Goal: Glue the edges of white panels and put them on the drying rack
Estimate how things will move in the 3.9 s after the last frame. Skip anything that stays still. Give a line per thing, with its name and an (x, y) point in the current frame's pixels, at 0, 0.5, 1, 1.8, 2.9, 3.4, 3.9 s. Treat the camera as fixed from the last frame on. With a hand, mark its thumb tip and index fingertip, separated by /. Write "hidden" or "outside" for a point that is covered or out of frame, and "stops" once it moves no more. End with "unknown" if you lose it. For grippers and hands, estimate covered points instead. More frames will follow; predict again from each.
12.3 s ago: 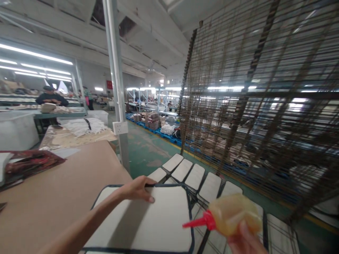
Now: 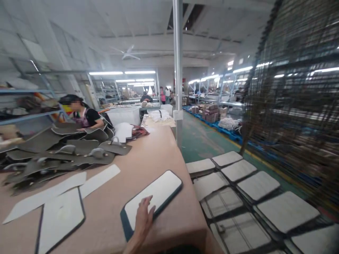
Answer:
glue squeeze bottle with red nozzle: hidden hidden (242, 210) (296, 230) hidden hidden (151, 155)
white panel with dark edging: (153, 198) (154, 194) (167, 183) (166, 221) (146, 197) (132, 183) (131, 180)
left hand: (154, 205)/(154, 197) (158, 189)/(156, 179) (163, 178)/(162, 170) (163, 220)/(175, 211) (136, 190)/(138, 187) (117, 178)/(118, 177) (124, 177)/(120, 174)

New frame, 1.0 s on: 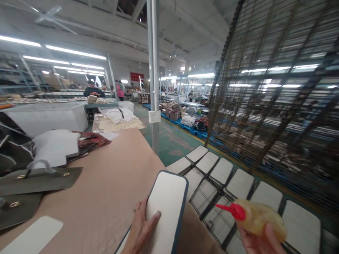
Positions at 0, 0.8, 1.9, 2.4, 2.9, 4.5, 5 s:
glue squeeze bottle with red nozzle: (256, 219) outside hidden hidden (131, 183) hidden hidden
white panel with dark edging: (162, 215) outside outside (97, 241) (96, 242) (85, 196) (85, 196)
plain white rounded sheet: (32, 238) (32, 238) (32, 238) (32, 238) (32, 238) outside (17, 244)
left hand: (155, 211)/(148, 196) outside outside/(115, 250) (57, 252)/(56, 245) (78, 244)/(64, 238) outside unknown
right hand: (263, 223)/(255, 213) outside unknown

